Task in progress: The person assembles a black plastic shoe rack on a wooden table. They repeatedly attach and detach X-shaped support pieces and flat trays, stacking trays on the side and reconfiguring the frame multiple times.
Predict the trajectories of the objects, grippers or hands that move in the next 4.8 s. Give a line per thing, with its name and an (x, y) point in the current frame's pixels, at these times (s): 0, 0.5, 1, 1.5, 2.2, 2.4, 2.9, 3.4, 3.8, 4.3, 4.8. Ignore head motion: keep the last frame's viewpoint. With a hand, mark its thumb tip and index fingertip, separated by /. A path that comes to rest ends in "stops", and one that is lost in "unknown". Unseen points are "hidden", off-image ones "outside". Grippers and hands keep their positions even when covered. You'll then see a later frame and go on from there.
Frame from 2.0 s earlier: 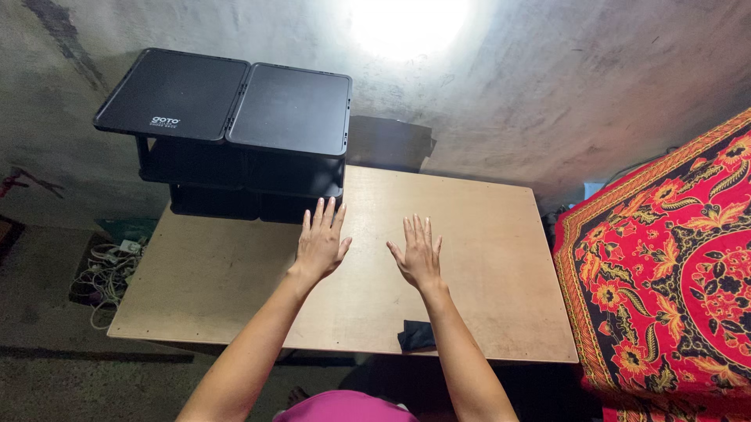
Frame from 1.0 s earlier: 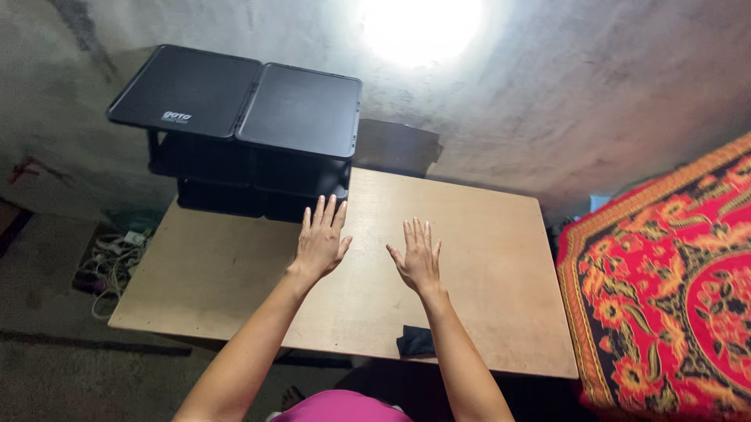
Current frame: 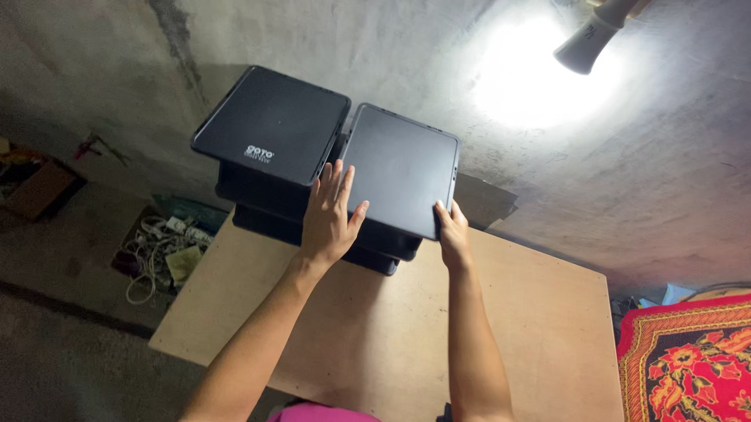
black shoe rack frame: (385, 205) (402, 219) (410, 262) (441, 272) (431, 276) (434, 278) (428, 279) (431, 277) (425, 275) stops
black plastic tray: (399, 170) (435, 208) (496, 253) (526, 277) (509, 301) (513, 306) (504, 307) (512, 305) (498, 303) (506, 306) (496, 301)
black X-shaped support: hidden hidden (440, 211) (482, 232) (479, 248) (483, 251) (476, 252) (479, 250) (470, 249) stops
left hand: (367, 202)/(350, 165) (385, 207)/(375, 176) (458, 289)/(481, 238) (482, 296)/(503, 251) (483, 308)/(500, 279) (479, 299)/(497, 271) (474, 290)/(488, 272) (471, 294)/(492, 267) (474, 291)/(482, 276) (471, 291)/(483, 270) (465, 296)/(483, 266)
right hand: (439, 201)/(434, 195) (482, 254)/(475, 240) (509, 298)/(494, 291) (545, 282)/(536, 264) (505, 311)/(506, 289) (495, 339)/(520, 298) (503, 340)/(503, 321) (512, 324)/(523, 297) (498, 285)/(501, 269) (500, 286)/(505, 267) (485, 292)/(496, 261)

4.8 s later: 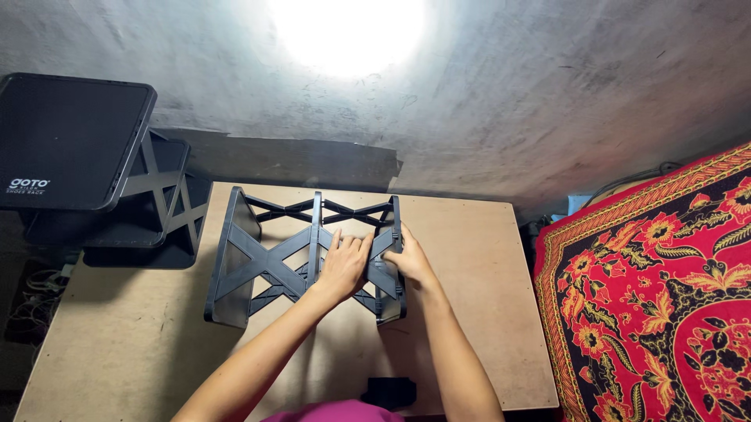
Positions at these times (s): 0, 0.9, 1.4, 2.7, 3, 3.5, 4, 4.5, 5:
black shoe rack frame: (313, 258) (313, 257) (321, 229) (314, 244) (313, 243) (314, 240) (315, 239) (315, 238) (317, 245)
black plastic tray: (394, 260) (399, 264) (398, 231) (392, 241) (393, 243) (392, 241) (394, 242) (396, 244) (397, 250)
black X-shaped support: (356, 213) (363, 207) (364, 191) (361, 221) stops
left hand: (359, 267)/(369, 231) (330, 229)/(320, 228) (323, 249)/(316, 227) (362, 246)/(355, 198) (363, 223)/(374, 192) (361, 220)/(372, 198) (363, 228)/(373, 195) (362, 220)/(371, 203) (366, 223)/(371, 209)
right hand: (384, 254)/(390, 218) (402, 223)/(403, 217) (399, 244)/(402, 258) (381, 252)/(402, 218) (397, 256)/(400, 240) (396, 258)/(403, 240) (390, 225)/(395, 201) (398, 225)/(396, 209) (400, 215)/(399, 204)

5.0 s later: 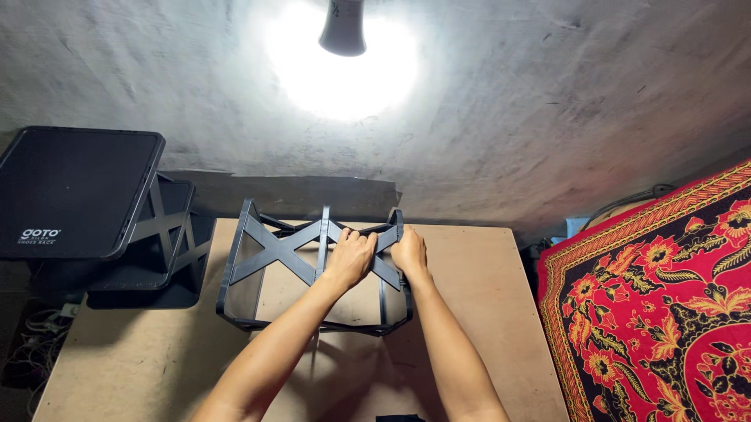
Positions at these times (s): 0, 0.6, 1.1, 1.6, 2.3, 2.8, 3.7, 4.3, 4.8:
black shoe rack frame: (319, 272) (314, 264) (312, 263) (313, 264) (311, 249) (304, 265) (306, 271) (304, 263) (304, 263)
black plastic tray: (398, 274) (403, 272) (393, 270) (396, 271) (394, 253) (382, 261) stops
black X-shaped support: hidden hidden hidden hidden (353, 195) (345, 224) (347, 238) stops
black X-shaped support: (361, 249) (359, 252) (358, 249) (359, 250) (351, 286) (343, 315) (342, 327) stops
left hand: (367, 249)/(372, 236) (358, 248)/(370, 232) (357, 273)/(372, 224) (336, 218)/(312, 207) (322, 246)/(318, 236) (313, 297)/(307, 283) (331, 272)/(308, 240) (363, 235)/(367, 208) (358, 241)/(367, 207)
right hand: (400, 240)/(399, 229) (401, 239)/(403, 230) (382, 249)/(383, 224) (394, 218)/(396, 231) (399, 246)/(403, 249) (384, 287)/(391, 277) (378, 275)/(404, 251) (388, 268)/(391, 256) (378, 272)/(389, 241)

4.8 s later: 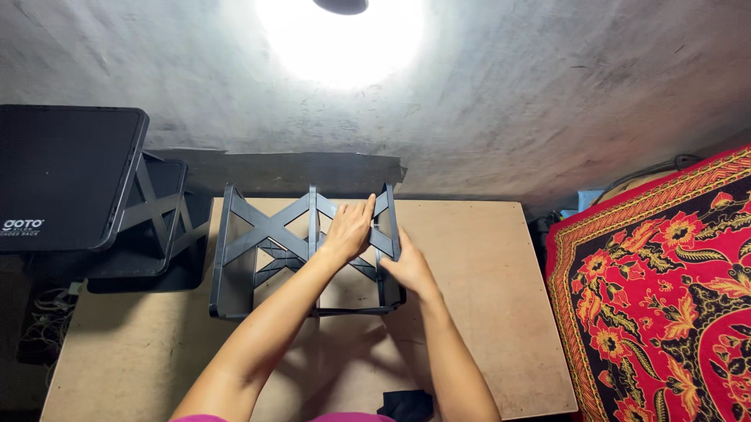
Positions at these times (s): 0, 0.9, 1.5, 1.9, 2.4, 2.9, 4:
black shoe rack frame: (309, 252) (301, 249) (291, 247) stops
black plastic tray: (391, 249) (411, 251) (429, 242) (453, 253) (485, 252) (484, 233) (497, 233)
left hand: (364, 228)/(372, 193) (357, 222)/(368, 205) (390, 242)/(389, 199) (433, 239)/(433, 240) (459, 252)/(453, 233) (456, 239)/(448, 228) (478, 232)/(468, 205)
right hand: (385, 260)/(396, 228) (411, 217)/(413, 213) (435, 244)/(437, 232) (440, 284)/(446, 260) (517, 299)/(514, 294) (518, 258)/(523, 257) (496, 248)/(505, 229)

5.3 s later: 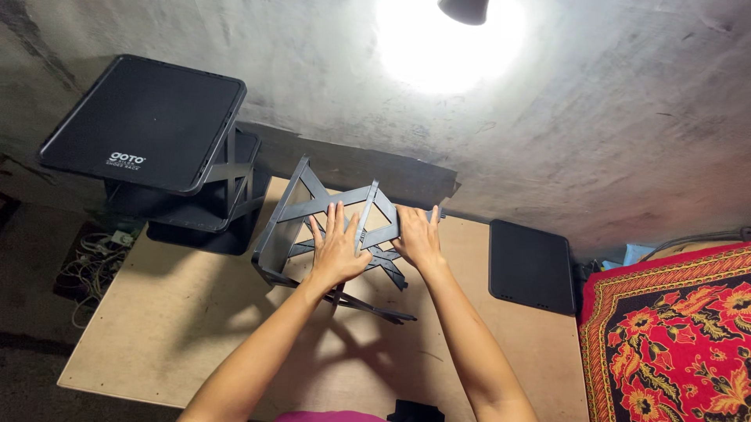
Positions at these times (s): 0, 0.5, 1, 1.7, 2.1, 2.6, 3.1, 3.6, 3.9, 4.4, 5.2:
black shoe rack frame: (334, 240) (340, 246) (339, 247) (337, 243) (319, 241) (314, 237) (314, 237) (314, 237) (314, 237) (314, 237) (333, 236)
black X-shaped support: (401, 231) (402, 238) (401, 242) (402, 242) (412, 244) (450, 277) (500, 323) (523, 346) (538, 350) (532, 358) (532, 358)
left hand: (365, 255)/(353, 213) (375, 215)/(375, 184) (376, 217)/(376, 184) (374, 216)/(374, 183) (371, 214)/(370, 181) (428, 284)/(430, 275) (483, 338)/(485, 325) (500, 357)/(505, 342) (525, 359)/(521, 331) (448, 300)/(440, 269) (328, 299)/(333, 275)
right hand: (393, 236)/(397, 205) (388, 244)/(397, 225) (399, 253)/(403, 226) (393, 250)/(404, 229) (408, 252)/(411, 226) (439, 277)/(451, 255) (514, 354)/(524, 337) (544, 371)/(547, 356) (550, 361)/(557, 346) (475, 318)/(483, 293) (358, 298)/(360, 294)

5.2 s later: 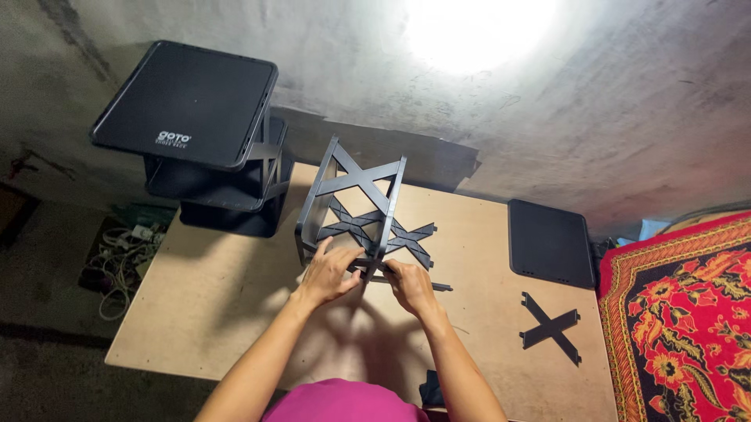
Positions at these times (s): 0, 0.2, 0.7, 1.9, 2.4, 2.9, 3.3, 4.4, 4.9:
black shoe rack frame: (356, 217) (361, 217) (361, 212) (337, 230) stops
black X-shaped support: (411, 279) (416, 278) (435, 235) (436, 233) (440, 245) (468, 267) (509, 285) (550, 332) (550, 332)
left hand: (356, 275)/(360, 251) (363, 270)/(368, 249) (376, 215)/(388, 181) (388, 228)/(393, 192) (396, 217)/(391, 180) (440, 279)/(445, 262) (488, 303)/(489, 285) (541, 312)/(540, 280) (428, 263)/(418, 229)
right hand: (385, 273)/(386, 270) (392, 271)/(392, 264) (415, 215)/(407, 196) (436, 233)/(422, 213) (432, 250)/(437, 224) (451, 272)/(470, 237) (515, 314)/(540, 296) (556, 316)/(566, 296) (437, 296)/(445, 265)

